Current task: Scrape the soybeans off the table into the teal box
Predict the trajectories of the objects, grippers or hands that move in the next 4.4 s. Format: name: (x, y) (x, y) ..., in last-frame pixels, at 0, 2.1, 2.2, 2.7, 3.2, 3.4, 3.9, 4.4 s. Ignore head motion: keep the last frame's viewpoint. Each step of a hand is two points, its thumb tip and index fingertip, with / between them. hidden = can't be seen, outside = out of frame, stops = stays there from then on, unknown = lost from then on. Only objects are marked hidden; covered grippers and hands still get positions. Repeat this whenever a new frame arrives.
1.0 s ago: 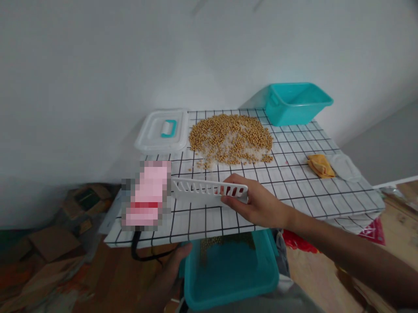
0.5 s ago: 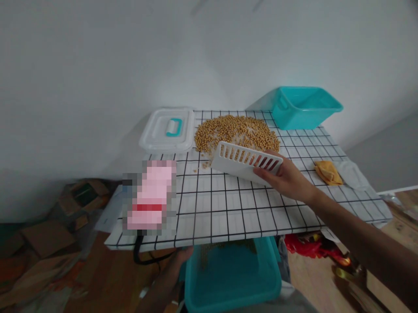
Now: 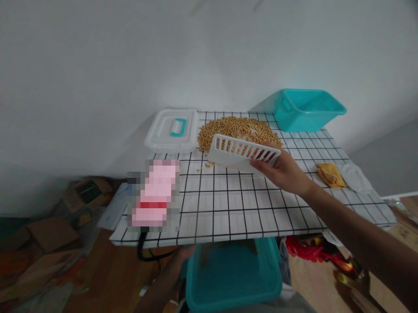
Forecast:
white slotted plastic divider: (243, 155) (255, 236) (252, 207) (226, 166) (248, 179) (242, 152) (237, 166) (239, 176)
pile of soybeans: (239, 132) (239, 132) (239, 132) (238, 140) (241, 140) stops
right hand: (253, 161)/(252, 157) (278, 227)/(269, 220) (269, 204)/(263, 200) (239, 170)/(237, 168) (259, 182)/(255, 177) (252, 156)/(251, 156) (250, 168)/(246, 165) (255, 178)/(251, 176)

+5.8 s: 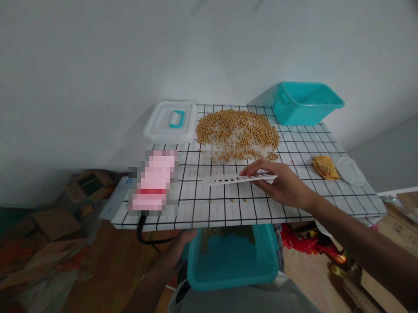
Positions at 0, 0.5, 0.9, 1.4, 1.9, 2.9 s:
white slotted plastic divider: (238, 179) (242, 187) (246, 188) (236, 204) (237, 220) (238, 225)
right hand: (254, 181)/(247, 178) (258, 189)/(251, 184) (260, 193)/(253, 187) (257, 209)/(248, 206) (258, 222)/(248, 216) (261, 220)/(254, 217)

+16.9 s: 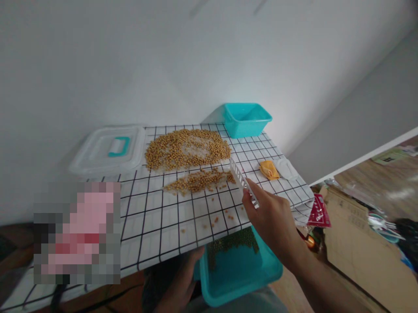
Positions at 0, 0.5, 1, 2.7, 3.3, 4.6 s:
white slotted plastic divider: (243, 181) (267, 174) (272, 181) (230, 214) (222, 256) (236, 195)
teal plastic box: (239, 263) (236, 265) (239, 263) (225, 269) (209, 283) (231, 269)
left hand: (210, 263)/(205, 249) (202, 249)/(204, 245) (207, 256)/(209, 253) (188, 255)/(195, 248) (172, 266)/(179, 276) (195, 253)/(199, 250)
right hand: (248, 194)/(244, 180) (276, 181)/(275, 181) (274, 189)/(275, 187) (239, 226)/(229, 221) (241, 263)/(224, 249) (244, 197)/(235, 193)

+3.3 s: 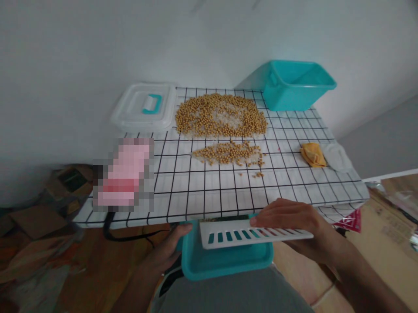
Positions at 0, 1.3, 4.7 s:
white slotted plastic divider: (251, 233) (272, 173) (279, 163)
teal plastic box: (227, 249) (248, 242) (263, 236)
left hand: (194, 225)/(199, 235) (215, 220)/(218, 218) (230, 217)/(234, 219)
right hand: (273, 246)/(254, 226) (282, 177)/(271, 171) (295, 172)/(297, 166)

